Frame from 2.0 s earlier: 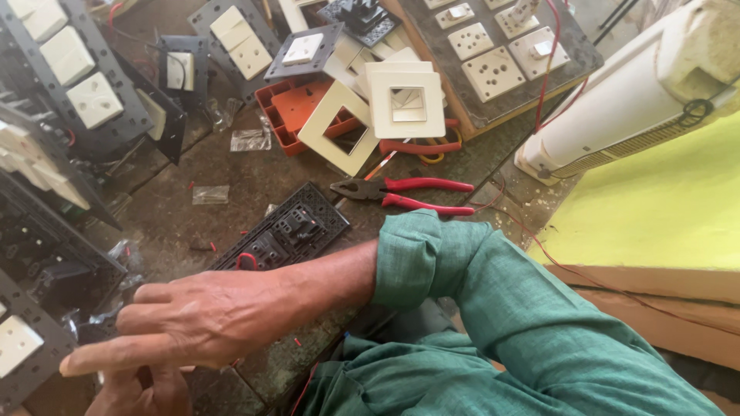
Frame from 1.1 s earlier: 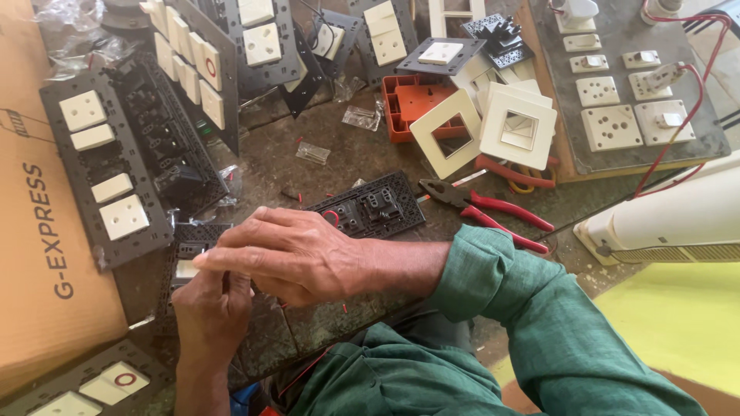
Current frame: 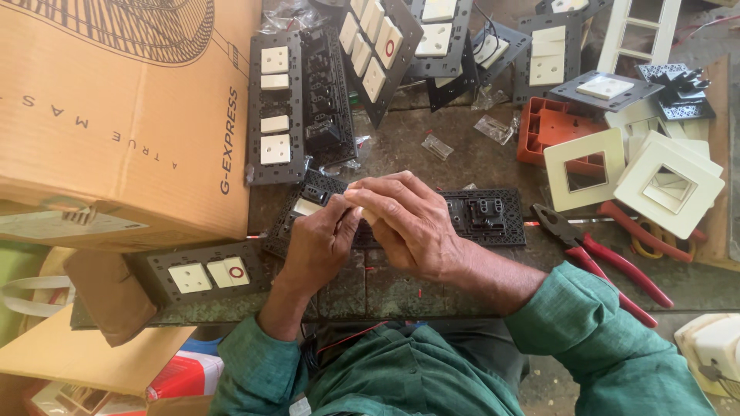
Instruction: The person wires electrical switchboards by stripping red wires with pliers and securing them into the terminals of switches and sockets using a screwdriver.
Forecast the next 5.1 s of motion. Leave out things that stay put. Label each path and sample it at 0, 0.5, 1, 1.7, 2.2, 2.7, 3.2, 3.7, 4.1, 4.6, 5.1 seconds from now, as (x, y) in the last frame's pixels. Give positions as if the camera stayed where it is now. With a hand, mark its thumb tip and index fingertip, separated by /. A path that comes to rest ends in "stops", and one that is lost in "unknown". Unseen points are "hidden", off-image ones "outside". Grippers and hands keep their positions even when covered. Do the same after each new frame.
yellow screwdriver: hidden hidden (353, 211) (371, 205) (384, 201) (407, 207) (391, 218) stops
long black wire: hidden (347, 206) (302, 248) (307, 245) (365, 268) (384, 275) (403, 283) stops
left hand: (358, 211)/(352, 204) (344, 214)/(338, 202) (296, 259)/(298, 249) (312, 258)/(305, 251) (333, 224)/(330, 221) (357, 232)/(350, 215) (357, 230)/(348, 202) (359, 229)/(347, 202) stops
right hand: (365, 214)/(351, 192) (360, 212)/(357, 193) (352, 207)/(344, 185) (336, 209)/(330, 195) (363, 213)/(350, 214) (389, 211)/(398, 205) (385, 219)/(398, 214) (385, 219)/(400, 215) (387, 220)/(401, 215) (388, 220)/(403, 214) (386, 220)/(396, 214)

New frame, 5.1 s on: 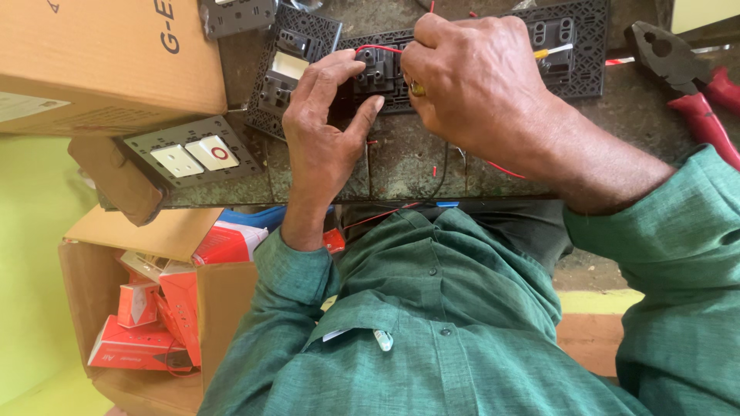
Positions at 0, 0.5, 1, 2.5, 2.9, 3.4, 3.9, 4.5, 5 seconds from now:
yellow screwdriver: (421, 88) (417, 86) (416, 89) (442, 42) (372, 16) (351, 32) (322, 48) (322, 61) (325, 43)
long black wire: (444, 173) (435, 172) (425, 174) (367, 148) stops
left hand: (381, 100)/(359, 62) (399, 119)/(387, 80) (396, 123)/(375, 73) (391, 126)/(366, 74) (386, 127)/(364, 77) (381, 129)/(362, 77) (382, 128)/(361, 78) (386, 126)/(366, 93) (385, 127)/(363, 78)
right hand: (415, 86)/(429, 77) (411, 89)/(423, 78) (400, 84)/(415, 80) (413, 30)/(418, 19) (354, 6)/outside (343, 39)/(343, 3) (326, 65)/(280, 20) (318, 84)/(270, 22) (328, 78)/(282, 18)

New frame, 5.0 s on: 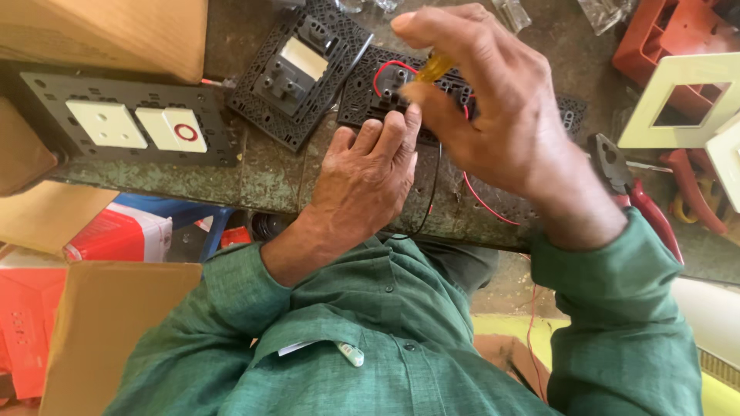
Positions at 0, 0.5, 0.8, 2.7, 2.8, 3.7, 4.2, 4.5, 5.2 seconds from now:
yellow screwdriver: (434, 68) (425, 70) (428, 59) hidden (395, 63) (534, 188) stops
long black wire: (436, 183) (436, 183) (436, 183) (436, 183) (436, 183) (430, 193) (424, 217) (510, 216) (565, 152)
left hand: (413, 155)/(413, 102) (412, 156)/(412, 103) (412, 158)/(413, 102) (409, 151)/(404, 117) (405, 154)/(405, 109) (371, 272)/(378, 256) (366, 273)/(379, 267) (460, 174)/(494, 163) (545, 128)/(545, 121)

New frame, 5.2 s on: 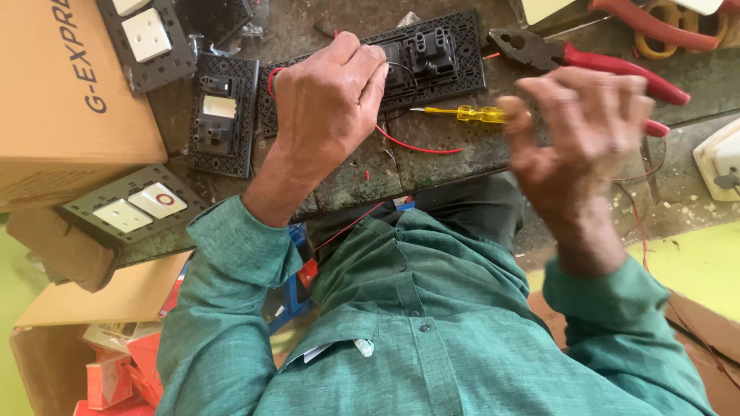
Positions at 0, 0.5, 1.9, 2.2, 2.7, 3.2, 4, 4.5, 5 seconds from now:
red-handled pliers: (572, 62) (564, 84) (406, 203) (407, 207) (414, 209) (438, 226) (481, 206) (417, 201) (399, 204)
long black wire: (407, 74) (410, 119) (329, 149) (323, 146) (291, 144) stops
short black wire piece: hidden hidden hidden hidden hidden (355, 215) (321, 229) (356, 192) (343, 191)
left hand: (386, 63)/(379, 59) (379, 102)/(379, 101) (363, 201)/(352, 197) (362, 200)/(351, 198) (362, 218)/(353, 212) (371, 185)/(363, 170) (349, 198)/(347, 187) (363, 188)/(358, 175) (349, 194)/(348, 192)
right hand: (511, 104)/(527, 87) (566, 121)/(616, 74) (400, 237)/(399, 221) (396, 238)/(396, 216) (404, 238)/(397, 218) (442, 262)/(415, 239) (471, 261)/(445, 206) (411, 237)/(398, 221) (396, 238)/(389, 190)

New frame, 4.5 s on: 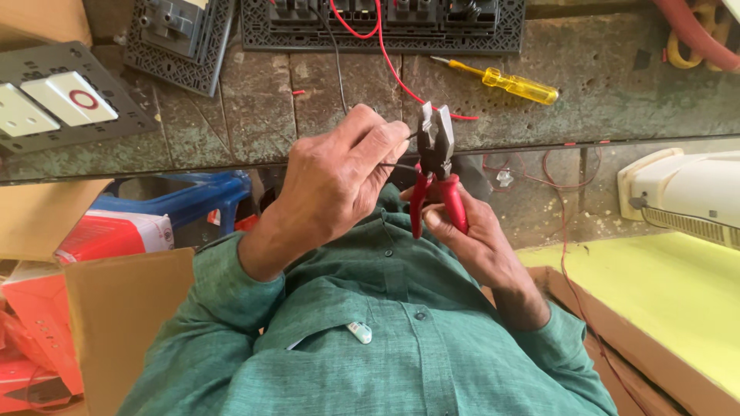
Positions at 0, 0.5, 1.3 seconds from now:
red-handled pliers: (437, 176) (417, 174) (406, 172)
short black wire piece: (395, 150) (380, 146) (365, 144)
left hand: (403, 148)/(406, 130) (387, 151)/(387, 147) (377, 152)/(371, 148)
right hand: (428, 214)/(413, 192) (410, 211)/(417, 156) (406, 203)/(421, 149)

